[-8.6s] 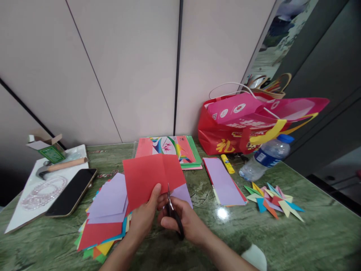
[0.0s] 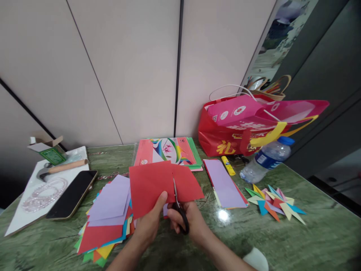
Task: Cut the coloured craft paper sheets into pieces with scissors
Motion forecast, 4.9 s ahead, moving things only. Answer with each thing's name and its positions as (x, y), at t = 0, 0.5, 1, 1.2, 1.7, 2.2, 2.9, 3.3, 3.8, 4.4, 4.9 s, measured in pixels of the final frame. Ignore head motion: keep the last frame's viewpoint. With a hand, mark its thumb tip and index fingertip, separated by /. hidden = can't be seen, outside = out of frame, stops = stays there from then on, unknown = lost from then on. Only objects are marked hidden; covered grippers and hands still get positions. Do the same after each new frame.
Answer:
black-handled scissors: (179, 206) (173, 220) (173, 210) (173, 209) (174, 206) (181, 198) (196, 191) (200, 187) (198, 189) (190, 193) (199, 188)
red paper sheet: hidden (143, 170) (113, 198) stops
lilac paper sheet: (167, 209) (167, 209) (167, 209) (167, 209) (167, 209) (169, 197) (172, 193) (177, 189) (178, 191) (158, 177) (164, 177)
right hand: (167, 210)/(169, 215) (160, 225)/(164, 215) (175, 222)/(170, 209) (179, 217)/(171, 207) (185, 212)/(172, 204) (179, 205)/(178, 197) (183, 187)/(192, 183) (189, 183)/(197, 179) (188, 184)/(193, 180) (186, 185)/(190, 177) (189, 183)/(193, 178)

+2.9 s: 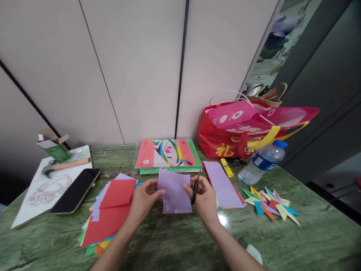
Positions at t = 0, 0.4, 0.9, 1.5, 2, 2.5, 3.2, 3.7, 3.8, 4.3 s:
black-handled scissors: (196, 189) (199, 186) (197, 188) (190, 191) (199, 187) (200, 186) (174, 212) (176, 209) stops
lilac paper sheet: (174, 187) (179, 184) (179, 186) (162, 172) (167, 173) (158, 171) (157, 172) (160, 173) stops
left hand: (167, 190)/(163, 184) (174, 198)/(176, 182) (176, 200)/(176, 186) (165, 181)/(166, 177) (165, 183)/(166, 180) (157, 179)/(156, 172) (161, 181)/(163, 181) (164, 182)/(168, 191) (163, 184)/(168, 191) (163, 185)/(167, 193)
right hand: (183, 185)/(192, 182) (189, 181)/(196, 178) (189, 182)/(193, 179) (186, 183)/(190, 176) (189, 182)/(193, 177) (190, 180)/(194, 177) (163, 221)/(163, 211) (165, 219)/(164, 208) stops

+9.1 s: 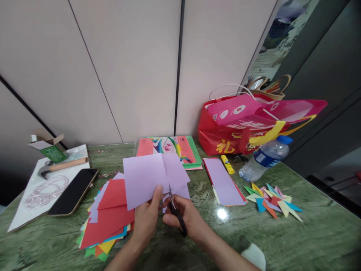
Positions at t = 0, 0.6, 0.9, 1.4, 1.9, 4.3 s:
right hand: (163, 222)/(165, 210) (163, 219)/(167, 212) (164, 217)/(166, 212) (163, 218)/(167, 214) (162, 220)/(163, 208) (164, 214)/(170, 210)

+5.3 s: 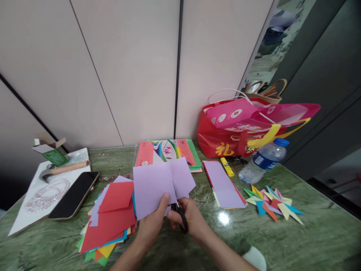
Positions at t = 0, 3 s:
black-handled scissors: (179, 209) (192, 194)
right hand: (164, 216)/(170, 213) (186, 185)/(187, 184)

